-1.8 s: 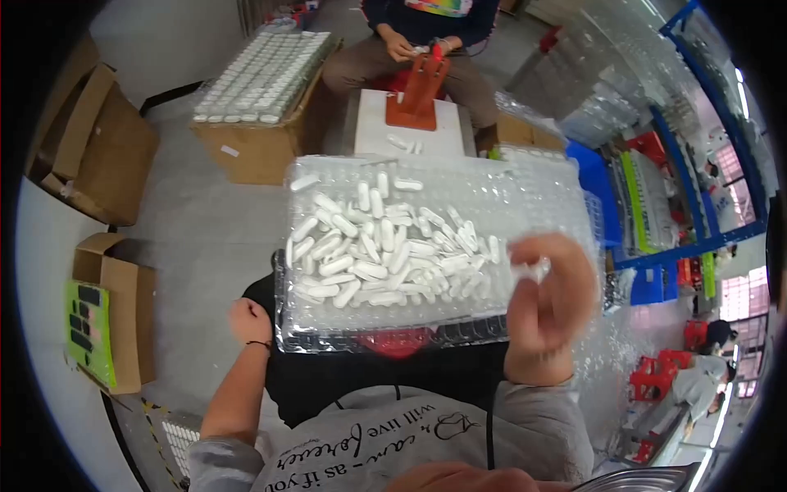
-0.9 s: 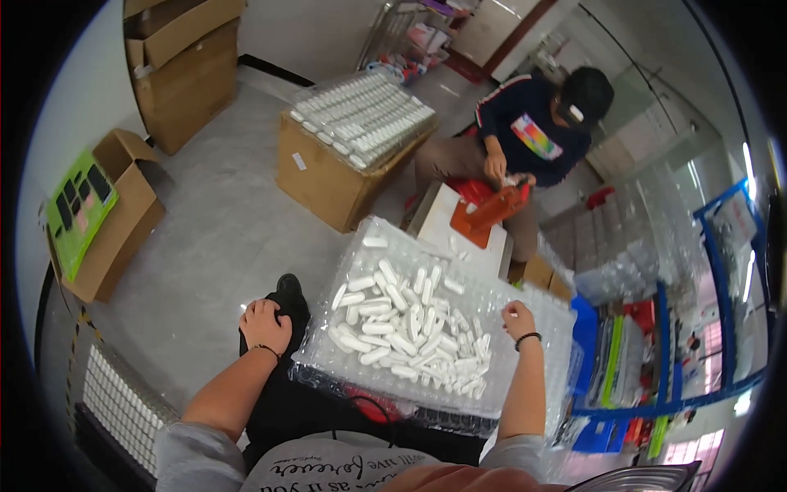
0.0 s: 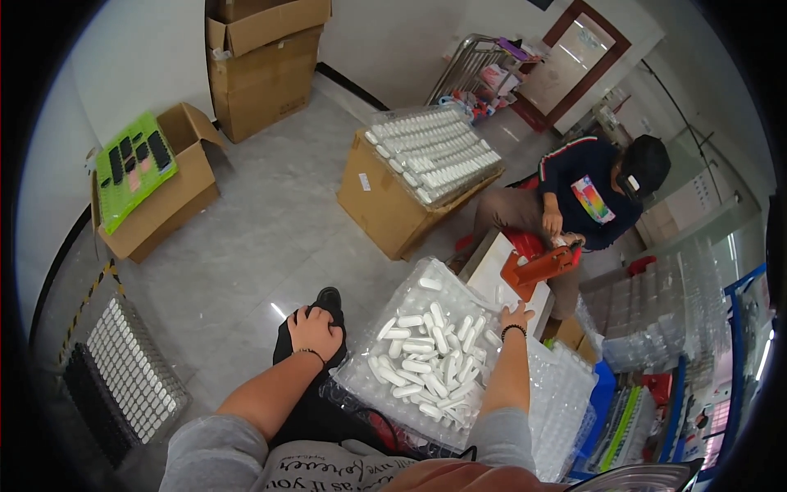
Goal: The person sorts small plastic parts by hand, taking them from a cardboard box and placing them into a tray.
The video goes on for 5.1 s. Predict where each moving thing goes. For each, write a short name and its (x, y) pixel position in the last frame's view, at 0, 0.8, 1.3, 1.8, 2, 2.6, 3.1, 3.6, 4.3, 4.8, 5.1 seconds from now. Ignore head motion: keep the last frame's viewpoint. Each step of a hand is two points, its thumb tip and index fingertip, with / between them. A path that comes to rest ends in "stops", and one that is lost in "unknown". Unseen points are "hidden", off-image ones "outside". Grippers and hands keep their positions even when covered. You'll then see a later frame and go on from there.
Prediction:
white oblong plastic shell: hidden hidden hidden (417, 368) (427, 377) (441, 408) (438, 407) (445, 411) (441, 407) (447, 409) (450, 411)
white oblong plastic cover: hidden hidden (472, 392) (485, 400) (497, 398) (491, 409) (489, 417) (462, 415) (457, 412) (466, 418) (462, 418)
left hand: (332, 330)/(329, 324) (321, 330)/(321, 320) (418, 381)/(425, 363) (419, 375)/(422, 367) (433, 383)/(435, 368) (441, 420)/(448, 403) (438, 412)/(451, 405) (450, 422)/(462, 408) (449, 417)/(459, 405) stops
right hand: (506, 310)/(521, 305) (467, 396)/(475, 381) (469, 398)/(473, 389) (481, 405)/(486, 397) (491, 403)/(495, 394) (489, 413)/(505, 399) (502, 410)/(503, 401) (465, 418)/(466, 413) (464, 421)/(465, 413) (462, 421)/(469, 411) (456, 418)/(462, 412)

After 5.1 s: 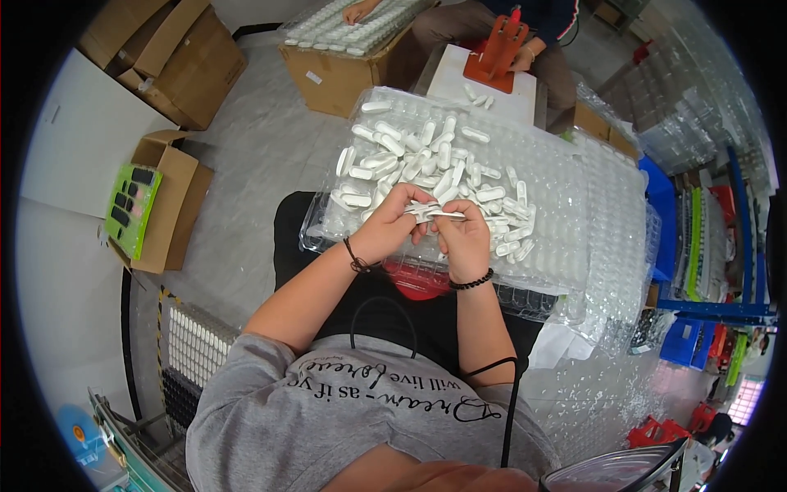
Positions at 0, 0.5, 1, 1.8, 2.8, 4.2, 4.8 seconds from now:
white oblong plastic shell: (421, 208) (418, 212) (378, 199) (396, 206) (405, 220) (393, 213) (386, 204)
white oblong plastic cover: (444, 214) (441, 218) (468, 213) (438, 217) (437, 213) (431, 214) hidden
left hand: (417, 218)/(427, 202) (415, 222)/(417, 211) (369, 191)/(375, 184) (416, 212)/(420, 207) (424, 227)/(427, 195) (421, 226)/(425, 213) (402, 206)/(405, 206)
right hand: (438, 218)/(443, 208) (433, 224)/(440, 213) (465, 215)/(471, 205) (450, 218)/(448, 210) (445, 219)/(446, 211) (440, 222)/(444, 213) (447, 231)/(455, 202)

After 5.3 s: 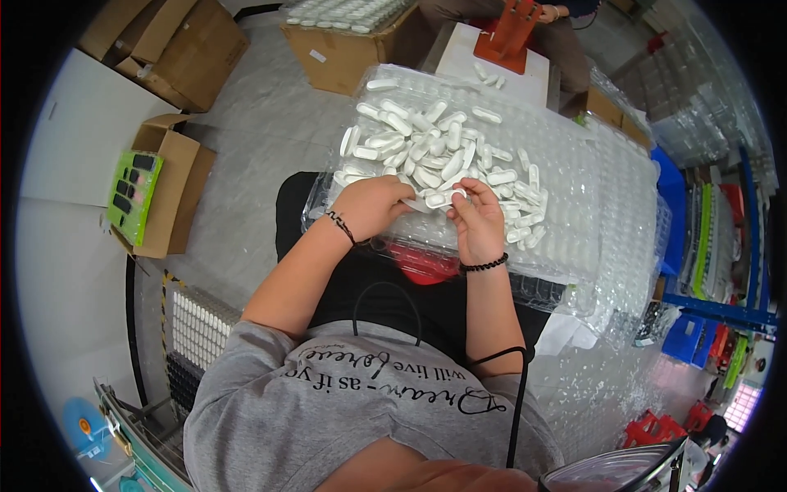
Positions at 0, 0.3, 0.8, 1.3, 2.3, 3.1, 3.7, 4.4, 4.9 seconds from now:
white oblong plastic shell: (397, 191) (400, 195) (396, 210) (406, 208) (390, 212) (401, 229) (409, 243) (409, 234) (410, 234)
white oblong plastic clip: hidden hidden hidden hidden hidden (497, 195) (487, 189) (462, 205) (469, 202)
left hand: (407, 214)/(407, 203) (424, 212)/(422, 201) (421, 191)/(425, 183) (431, 212)/(437, 195) (409, 182)/(408, 181) (438, 221)/(448, 207) (441, 226)/(444, 207) (439, 197)/(449, 192) (444, 201)/(450, 191)
right hand: (455, 199)/(462, 185) (443, 209)/(451, 195) (452, 203)/(458, 194) (443, 206)/(453, 189) (497, 213)/(497, 202) (488, 197)/(488, 183) (479, 198)/(479, 184) (456, 216)/(453, 207) (454, 206)/(460, 197)

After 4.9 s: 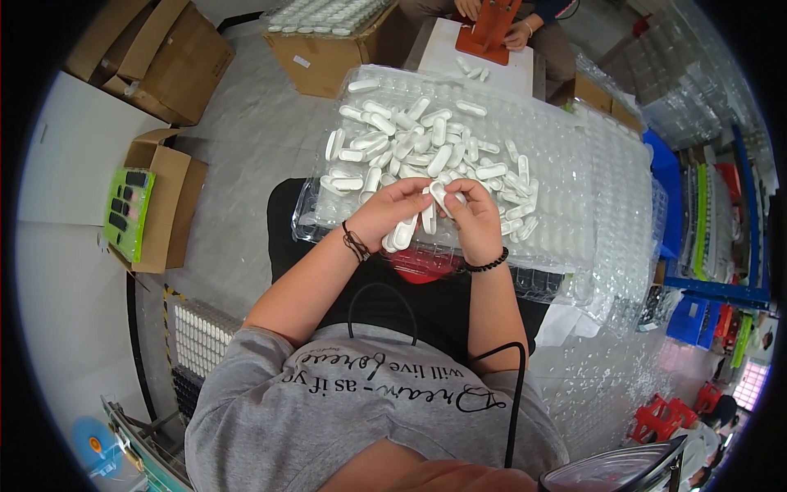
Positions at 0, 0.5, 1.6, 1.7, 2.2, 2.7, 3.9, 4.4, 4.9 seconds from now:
white oblong plastic shell: (400, 234) (400, 230) (405, 233) (407, 233) (410, 229) (427, 94) hidden hidden hidden
white oblong plastic shell: (430, 212) (427, 205) (426, 209) (427, 210) (432, 207) (443, 78) hidden hidden hidden
white oblong plastic clip: (457, 198) (452, 202) (446, 202) (448, 204) (456, 200) (495, 205) (507, 189) (486, 184) (448, 194)
left hand: (432, 198)/(438, 187) (423, 193)/(430, 182) (425, 200)/(432, 191) (426, 200)/(432, 192) (435, 193)/(444, 186) (443, 67)/(452, 73) (458, 112)/(461, 108) (465, 176)/(473, 169) (421, 183)/(424, 175)
right hand: (443, 202)/(448, 194) (437, 207)/(438, 197) (432, 220)/(435, 210) (431, 222)/(435, 212) (442, 217)/(445, 207) (504, 203)/(499, 191) (508, 200)/(512, 185) (486, 198)/(492, 190) (455, 207)/(460, 196)

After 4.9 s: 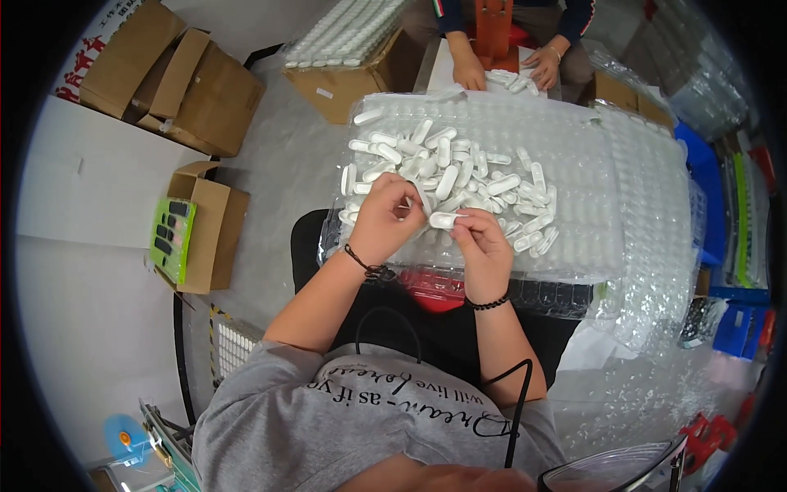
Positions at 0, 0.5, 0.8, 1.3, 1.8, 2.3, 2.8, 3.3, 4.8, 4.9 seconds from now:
white oblong plastic clip: (446, 220) (441, 226) (443, 219) (440, 224) (439, 222) (438, 224) (436, 234) (416, 224) (428, 209) (429, 208)
left hand: (420, 211)/(422, 202) (417, 234)/(433, 218) (419, 222)/(432, 210) (432, 240)/(445, 213) (428, 230)/(436, 213) (428, 236)/(439, 220) (427, 240)/(437, 227) (408, 215)/(416, 215) (448, 220)/(454, 193) (448, 216)/(456, 192)
right hand: (456, 233)/(459, 221) (454, 232)/(457, 223) (459, 230)/(463, 225) (447, 234)/(451, 230) (446, 234)/(458, 230) (446, 235)/(455, 227) (443, 240)/(445, 226) (458, 233)/(460, 219) (478, 232)/(483, 221) (477, 231)/(482, 222)

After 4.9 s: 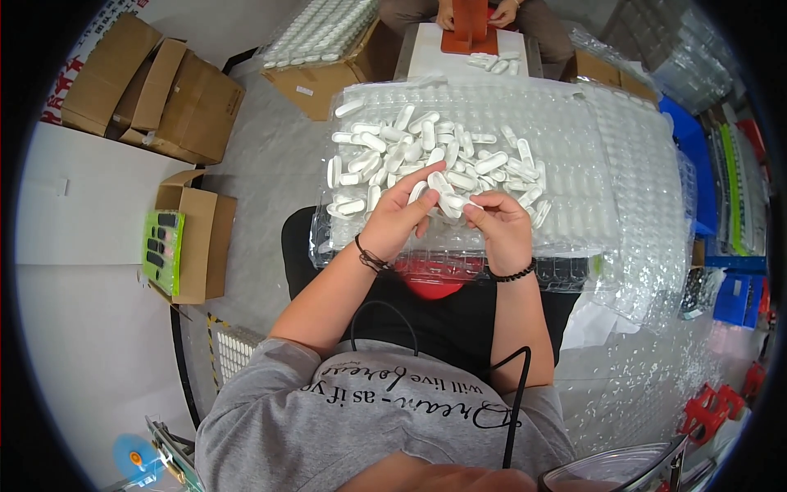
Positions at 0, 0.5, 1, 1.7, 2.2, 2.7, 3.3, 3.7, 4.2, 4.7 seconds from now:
white oblong plastic clip: (417, 192) (425, 204) hidden hidden hidden (389, 195) hidden hidden hidden (413, 199)
white oblong plastic piece: (461, 203) (453, 203) (449, 206) (446, 204) (430, 212) (388, 209) hidden hidden hidden hidden
white oblong plastic cover: hidden hidden hidden hidden hidden hidden (487, 198) (478, 200) (476, 200) (454, 207)
left hand: (437, 198)/(444, 173) (445, 209)/(452, 199) (442, 214)/(449, 203) (441, 211)/(446, 201) (427, 213)/(429, 211) (401, 184)/(399, 183) (430, 212)/(429, 202) (430, 213)/(434, 200) (424, 215)/(438, 203) (438, 212)/(431, 197)
right hand: (468, 211)/(472, 202) (464, 213)/(464, 200) (458, 214)/(456, 199) (458, 212)/(460, 200) (438, 221)/(442, 213) (472, 217)/(481, 194) (478, 208)/(486, 199) (467, 204)/(473, 194) (467, 208)/(468, 195) (464, 219)/(453, 199)

